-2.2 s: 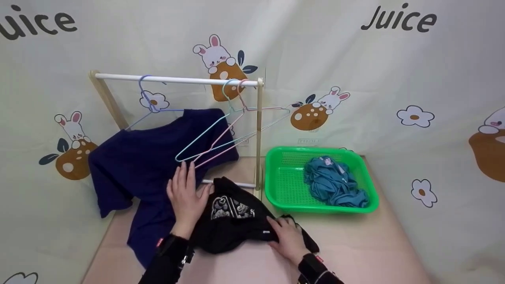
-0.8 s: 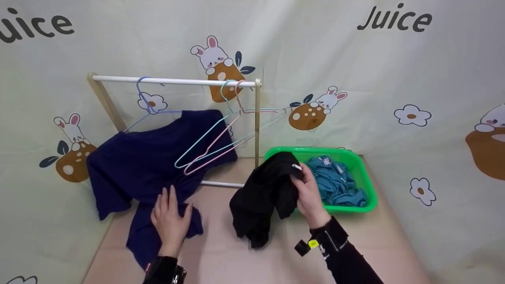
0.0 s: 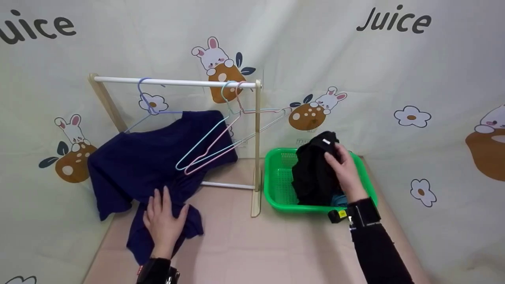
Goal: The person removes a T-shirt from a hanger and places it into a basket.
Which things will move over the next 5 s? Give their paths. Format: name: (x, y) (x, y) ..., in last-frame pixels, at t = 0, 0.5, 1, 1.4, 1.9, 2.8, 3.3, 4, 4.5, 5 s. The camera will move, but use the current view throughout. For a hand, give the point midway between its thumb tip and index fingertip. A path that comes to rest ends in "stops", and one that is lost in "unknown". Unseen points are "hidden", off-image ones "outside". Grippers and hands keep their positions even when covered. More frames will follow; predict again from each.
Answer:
black T-shirt: (316, 171) (302, 180) stops
navy blue T-shirt: (155, 170) (155, 170) (155, 170) (155, 170) (155, 170) (164, 174) (168, 174) (174, 182) (177, 195) (182, 199)
blue wire hanger: (152, 114) (152, 114) (152, 114) (152, 114) (152, 114) (152, 114) (164, 115) (161, 120) (166, 147) (165, 163)
left hand: (174, 199) (170, 195) (165, 181) (158, 167) (151, 141) (152, 123) (164, 117) (157, 123) (163, 150) (165, 168)
right hand: (325, 150) (319, 176) (321, 192) (322, 199) (321, 206) unknown

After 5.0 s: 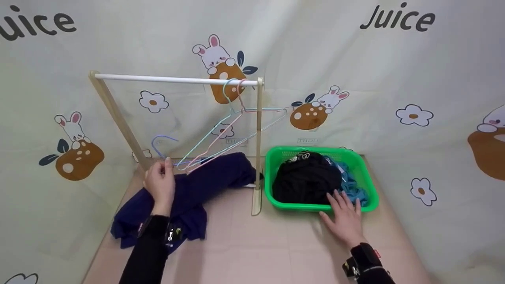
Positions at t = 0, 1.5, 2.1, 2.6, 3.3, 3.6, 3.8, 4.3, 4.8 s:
navy blue T-shirt: (183, 197) (182, 216) (194, 215) (193, 213) (218, 210) (197, 216) (202, 217) (210, 218) (224, 222)
blue wire hanger: (166, 162) (215, 194) (230, 195) (227, 190) (210, 183) (229, 189) (237, 192) (249, 195) (266, 193)
left hand: (166, 166) (211, 197) (227, 195) (224, 189) (206, 182) (225, 188) (234, 189) (247, 191) (233, 180)
right hand: (321, 206) (283, 206) (276, 209) (289, 203) (305, 203) (299, 202) (298, 198) (289, 209) (299, 208)

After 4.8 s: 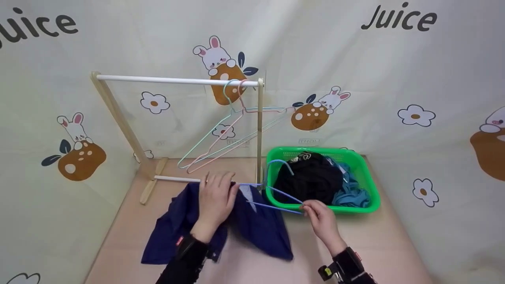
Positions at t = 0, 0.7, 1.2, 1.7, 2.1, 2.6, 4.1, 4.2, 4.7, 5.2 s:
blue wire hanger: (267, 193) (291, 189) (311, 182) (294, 191) (288, 191) (277, 190) (155, 145) (155, 145) (175, 127) (196, 123)
left hand: (234, 180) (224, 183) (218, 189) (228, 184) (233, 191) (221, 192) (128, 188) (127, 189) (133, 166) (145, 153)
right hand: (300, 209) (325, 205) (343, 206) (332, 206) (326, 204) (327, 195) unknown

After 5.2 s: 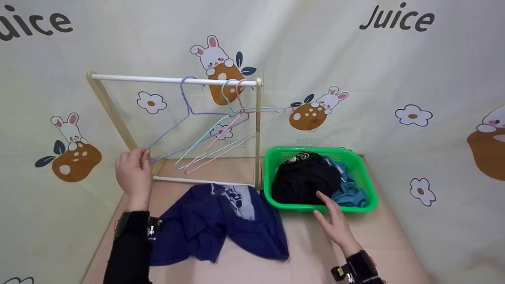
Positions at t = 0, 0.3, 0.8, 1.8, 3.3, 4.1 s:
navy blue T-shirt: (219, 219) (219, 219) (219, 219) (218, 218) (247, 210) (270, 194)
left hand: (142, 154) (144, 155) (163, 178) (214, 215) (227, 194) (259, 190)
right hand: (313, 204) (306, 207) (301, 210) (301, 209) (287, 204) (272, 193)

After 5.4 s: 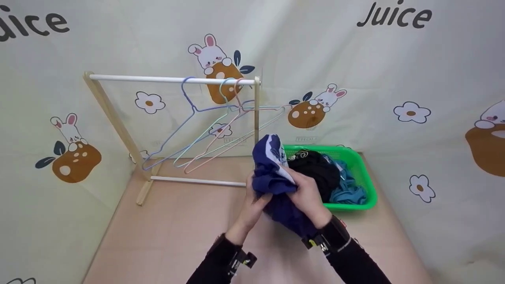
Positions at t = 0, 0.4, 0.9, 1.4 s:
navy blue T-shirt: (278, 184) (299, 167) (327, 141) (315, 174)
left hand: (263, 181) (254, 184) (238, 195) (235, 199)
right hand: (279, 177) (311, 151) (338, 129) (307, 179)

